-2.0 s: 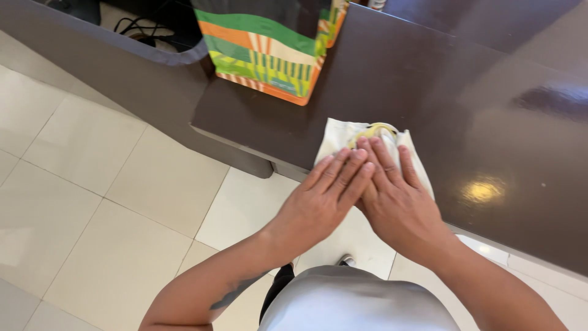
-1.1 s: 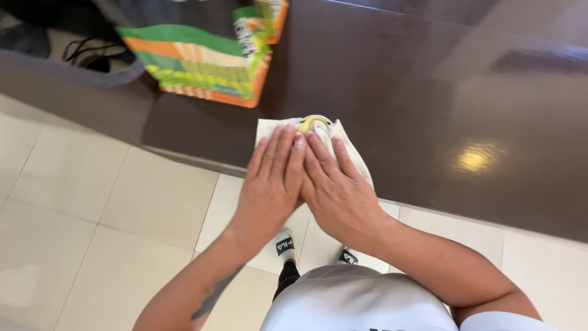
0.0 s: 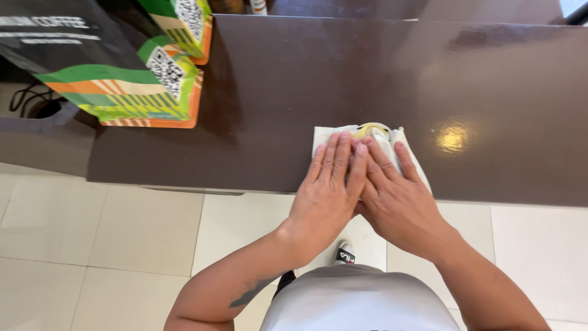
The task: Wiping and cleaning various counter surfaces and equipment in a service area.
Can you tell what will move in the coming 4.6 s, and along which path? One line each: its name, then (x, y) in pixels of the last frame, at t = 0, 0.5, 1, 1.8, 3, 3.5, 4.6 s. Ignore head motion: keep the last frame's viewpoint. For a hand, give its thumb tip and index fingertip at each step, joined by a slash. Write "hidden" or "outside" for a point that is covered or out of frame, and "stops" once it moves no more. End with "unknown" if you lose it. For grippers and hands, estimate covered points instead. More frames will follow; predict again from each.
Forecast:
white cloth with yellow print: (366, 154) (280, 149) (362, 153) (538, 192) (167, 164) (148, 163) (418, 162)
left hand: (361, 197)/(358, 145) (285, 200)/(271, 138) (348, 189)/(357, 144) (506, 226)/(542, 184) (188, 195)/(146, 159) (171, 199)/(127, 157) (402, 207)/(421, 151)
right hand: (354, 203)/(348, 156) (270, 200)/(261, 150) (345, 194)/(350, 152) (508, 233)/(515, 199) (172, 199)/(150, 168) (161, 198)/(133, 168) (402, 209)/(400, 161)

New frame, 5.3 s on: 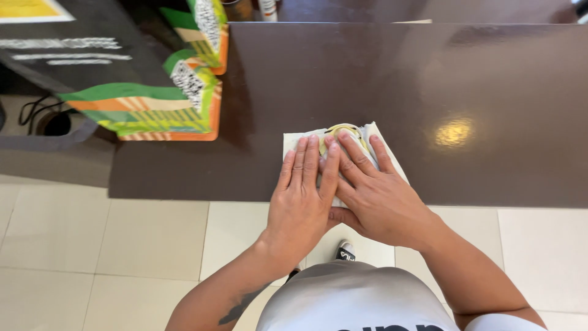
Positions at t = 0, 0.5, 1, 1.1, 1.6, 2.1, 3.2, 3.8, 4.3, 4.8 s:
white cloth with yellow print: (339, 158) (303, 165) (431, 167) (461, 166) (435, 172) (239, 178) (150, 171) (29, 167) (12, 142) outside
left hand: (340, 210)/(333, 147) (320, 216)/(291, 149) (421, 207)/(420, 149) (449, 205)/(450, 151) (418, 193)/(425, 159) (222, 197)/(223, 169) (158, 195)/(128, 162) (46, 200)/(26, 170) (15, 167)/outside (7, 167)/outside
right hand: (326, 213)/(321, 161) (307, 193)/(309, 148) (422, 217)/(435, 158) (455, 218)/(465, 159) (426, 211)/(439, 162) (245, 203)/(236, 167) (149, 204)/(130, 164) (34, 200)/outside (33, 170)/outside outside

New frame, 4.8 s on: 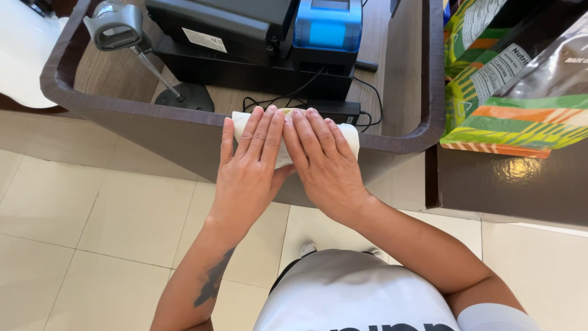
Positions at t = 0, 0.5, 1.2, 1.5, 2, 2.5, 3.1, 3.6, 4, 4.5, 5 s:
white cloth with yellow print: (292, 134) (367, 144) (320, 137) (326, 137) (378, 141) (292, 133) (186, 119) (294, 129) (343, 136) (239, 122) (133, 113)
left hand: (300, 162)/(282, 113) (360, 147)/(358, 110) (315, 155)/(308, 108) (314, 134)/(309, 107) (353, 136)/(355, 114) (266, 121)/(270, 101) (195, 131)/(164, 86) (278, 124)/(275, 104) (332, 126)/(331, 110) (218, 114)/(223, 97) (134, 117)/(114, 78)
right hand: (301, 147)/(283, 116) (352, 158)/(360, 122) (308, 151)/(313, 115) (323, 150)/(316, 116) (357, 154)/(360, 119) (268, 141)/(280, 108) (181, 127)/(167, 94) (283, 146)/(281, 112) (333, 146)/(340, 112) (226, 132)/(228, 99) (119, 115)/(111, 83)

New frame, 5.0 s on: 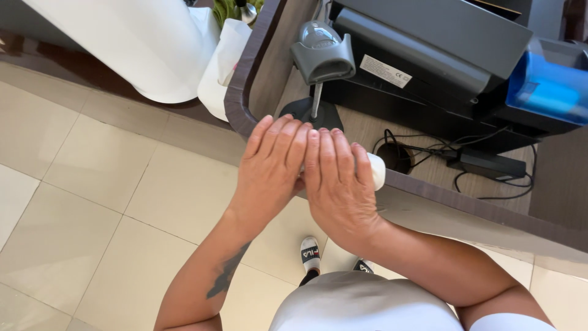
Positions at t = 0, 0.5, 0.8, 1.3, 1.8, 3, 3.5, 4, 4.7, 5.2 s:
white cloth with yellow print: (322, 162) (359, 167) (466, 201) (569, 238) (454, 201) (361, 170) (285, 138) (259, 116) (269, 131) (261, 118)
left hand: (306, 158)/(310, 120) (361, 171)/(348, 135) (449, 201)/(459, 172) (539, 232)/(571, 209) (437, 198)/(449, 170) (372, 183)/(356, 139) (291, 155)/(277, 111) (258, 148)/(265, 84) (275, 161)/(236, 113) (248, 120)/(251, 87)
right hand: (309, 164)/(312, 129) (364, 188)/(354, 152) (462, 227)/(473, 188) (537, 241)/(579, 216) (434, 210)/(457, 175) (372, 188)/(353, 154) (285, 166)/(276, 123) (240, 138)/(250, 93) (265, 167)/(239, 133) (284, 133)/(261, 109)

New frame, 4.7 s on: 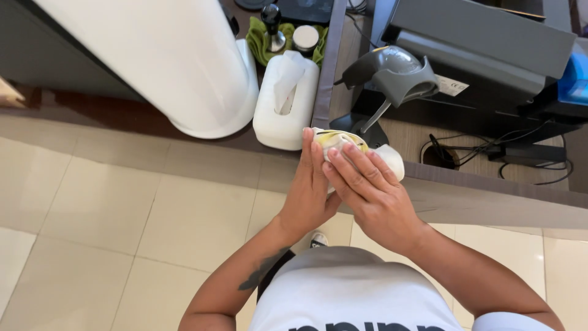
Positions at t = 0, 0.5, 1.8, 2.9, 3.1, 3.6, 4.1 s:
white cloth with yellow print: (349, 156) (375, 149) (491, 47) (474, 43) (443, 80) (449, 87) outside
left hand: (347, 183)/(319, 144) (350, 151)/(373, 122) (406, 74)/(418, 6) (420, 92)/(426, 22) (411, 79)/(420, 44) (402, 85)/(410, 57) (388, 44)/outside
right hand: (349, 192)/(326, 163) (398, 160)/(381, 141) (519, 30)/(497, 4) (505, 40)/(488, 8) (463, 72)/(440, 64) (484, 77)/(461, 71) outside

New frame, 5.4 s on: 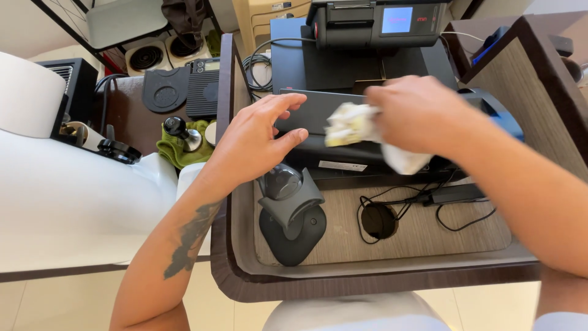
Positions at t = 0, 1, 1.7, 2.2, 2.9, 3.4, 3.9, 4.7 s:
white cloth with yellow print: (375, 131) (310, 106) (396, 144) (324, 115) (353, 103) (413, 108) (495, 120) (479, 120)
left hand: (301, 136)/(304, 100) (276, 130)/(286, 110) (356, 162)/(367, 143) (301, 129)/(301, 123) (328, 133)/(324, 106) (385, 146)/(395, 105) (440, 160)/(468, 120) (434, 164)/(472, 120)
right hand: (386, 120)/(377, 113) (338, 124)/(298, 115) (431, 173)/(382, 152) (352, 139)/(310, 126) (382, 129)/(340, 113) (458, 122)/(420, 118) (551, 148)/(514, 134) (515, 161)/(487, 141)

